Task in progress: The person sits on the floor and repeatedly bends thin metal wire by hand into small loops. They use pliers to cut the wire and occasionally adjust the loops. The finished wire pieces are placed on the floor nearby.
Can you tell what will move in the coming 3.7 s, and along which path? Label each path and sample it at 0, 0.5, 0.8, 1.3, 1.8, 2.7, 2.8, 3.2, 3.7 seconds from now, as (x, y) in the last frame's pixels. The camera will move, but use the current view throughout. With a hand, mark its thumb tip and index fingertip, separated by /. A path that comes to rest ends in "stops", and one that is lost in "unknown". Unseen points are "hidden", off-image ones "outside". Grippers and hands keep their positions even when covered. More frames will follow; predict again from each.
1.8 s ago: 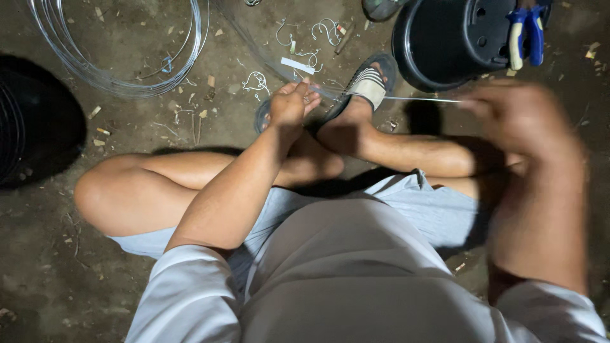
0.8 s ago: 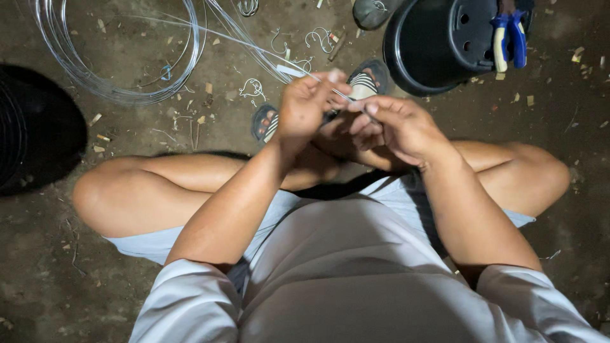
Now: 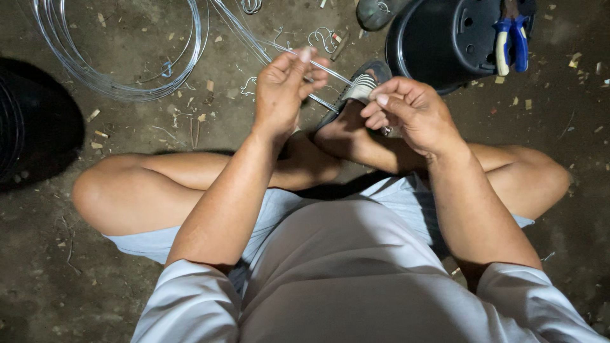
folded thin wire: (334, 73) (314, 61) (321, 73) (313, 64) (325, 51) (334, 64) (337, 67) (336, 51) (337, 71)
small wire hook: hidden hidden hidden hidden (230, 50) (240, 56) (262, 59) (314, 67) (321, 93)
left hand: (305, 55)/(315, 53) (252, 37)/(262, 31) (304, 57)/(314, 49) (266, 39)/(274, 25) (207, 29)/outside (220, 38)/(220, 11) (244, 46)/(249, 26) (308, 74)/(322, 60) (321, 88)/(325, 86)
right hand: (381, 97)/(372, 97) (414, 106)/(409, 104) (348, 104)/(342, 95) (343, 90)/(340, 89) (357, 90)/(357, 89) (351, 92)/(350, 95) (348, 87)/(346, 86) (333, 56)/(332, 43) (335, 56)/(333, 66)

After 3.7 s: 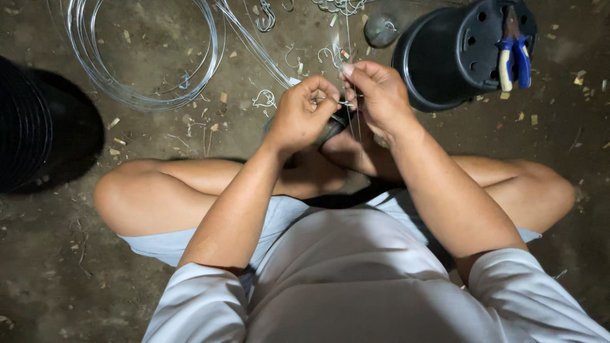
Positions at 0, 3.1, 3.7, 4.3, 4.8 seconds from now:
folded thin wire: (349, 81) (460, 86) (478, 91) (459, 98) (453, 102)
small wire hook: (334, 101) (352, 123) (336, 121) (342, 129) (355, 120)
left hand: (334, 97)/(337, 95) (365, 123)/(365, 113) (352, 120)/(352, 112) (357, 128)/(356, 122) (354, 135)/(353, 131)
right hand: (347, 68)/(345, 77) (604, 25)/(583, 30) outside/(609, 51) outside/(583, 73) unknown

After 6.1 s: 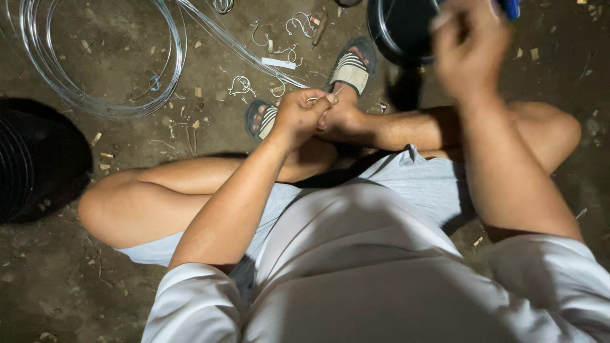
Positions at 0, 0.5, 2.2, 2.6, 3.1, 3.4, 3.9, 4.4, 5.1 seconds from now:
bundle of straight wire lengths: (243, 52) (243, 52) (243, 52) (243, 52) (243, 52) (243, 52) (243, 52) (257, 53) (247, 52)
folded thin wire: (400, 57) (416, 54) (390, 6) outside outside hidden hidden hidden hidden
small wire hook: (316, 99) (307, 114) (273, 59) hidden hidden hidden hidden hidden hidden
left hand: (334, 98)/(335, 105) (325, 116)/(324, 124) (287, 55)/(289, 49) unknown
right hand: (449, 26)/(452, 20) (345, 116)/(331, 104) outside (438, 35)/outside (374, 81)/(370, 52) (371, 71)/(364, 54) (359, 81)/(351, 59) (361, 86)/(354, 70) (308, 81)/(312, 80)

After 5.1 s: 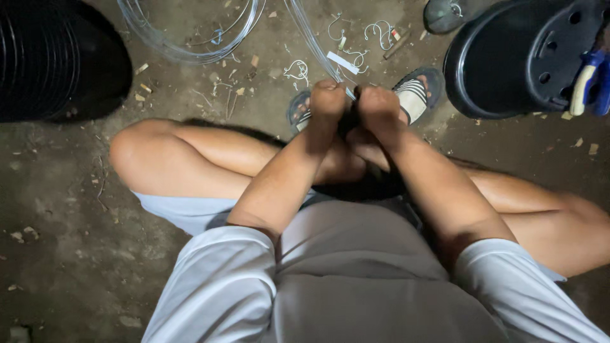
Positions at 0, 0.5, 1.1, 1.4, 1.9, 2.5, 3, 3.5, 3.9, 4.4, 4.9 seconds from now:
bundle of straight wire lengths: (315, 48) (320, 62) (322, 67) (320, 72) (323, 74) (322, 76) (324, 77) (325, 81) (323, 73) (324, 75) (316, 83)
folded thin wire: hidden hidden hidden hidden hidden hidden hidden (373, 106) (403, 123) (386, 128) (571, 131)
left hand: (338, 85)/(337, 89) (335, 84)/(335, 80) (342, 86)/(341, 84) (342, 86)/(340, 84) (346, 86)/(344, 83) (347, 82)/(350, 79) (342, 83)/(346, 76) (354, 87)/(355, 82) (345, 77)/(347, 74) (346, 81)/(349, 80) (343, 88)/(348, 91)
right hand: (362, 100)/(365, 100) (364, 122)/(365, 127) (368, 126)/(369, 128) (370, 126)/(372, 126) (370, 124)/(373, 125) (378, 121)/(382, 118) (383, 124)/(377, 119) (389, 124)/(390, 116) (468, 159)/(465, 148) (439, 175)/(433, 170) (597, 240)/(594, 229)

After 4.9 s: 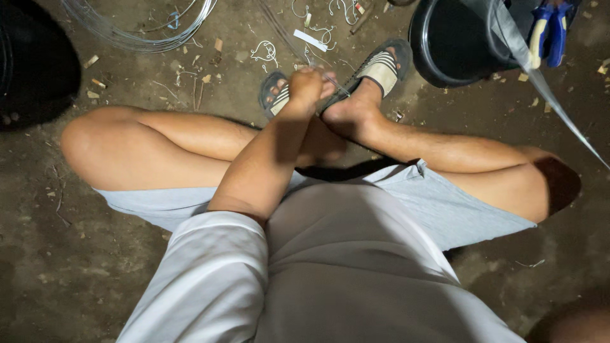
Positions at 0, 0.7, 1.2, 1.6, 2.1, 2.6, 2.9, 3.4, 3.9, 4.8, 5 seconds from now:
bundle of straight wire lengths: (295, 52) outside stops
folded thin wire: (543, 86) (371, 94) (391, 80) (392, 84) (391, 76) (405, 69) (407, 53) (391, 67) (387, 66) (389, 61) (389, 61)
small wire hook: hidden hidden hidden hidden hidden (302, 28) outside outside outside outside outside
left hand: (321, 66)/(326, 69) (382, 83)/(389, 83) (307, 65)/(308, 63) (303, 65)/(302, 69) (315, 71)/(312, 65) (313, 21)/(314, 24) outside outside outside outside outside
right hand: (574, 186)/(570, 177) (424, 161)/(416, 154) (404, 101)/(400, 102) (409, 111)/(402, 110) (412, 112)/(406, 106) (423, 107)/(416, 103) (428, 111)/(422, 106) (418, 120)/(413, 115) stops

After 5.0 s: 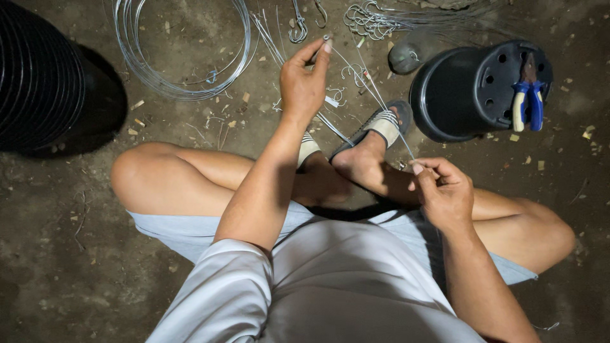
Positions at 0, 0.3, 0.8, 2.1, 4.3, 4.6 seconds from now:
folded thin wire: (391, 119) (391, 119) (392, 119) (400, 112) (444, 118) (444, 117)
small wire hook: (324, 43) (321, 42) (322, 42) (380, 84) (397, 157) (394, 147)
left hand: (328, 46)/(325, 39) (326, 46)/(325, 41) (328, 46)/(326, 42) (381, 99)/(383, 88) (391, 163)/(397, 153) (396, 153)/(401, 144)
right hand: (417, 167)/(413, 164) (418, 167)/(414, 163) (417, 167)/(413, 164) (405, 137)/(404, 134) unknown

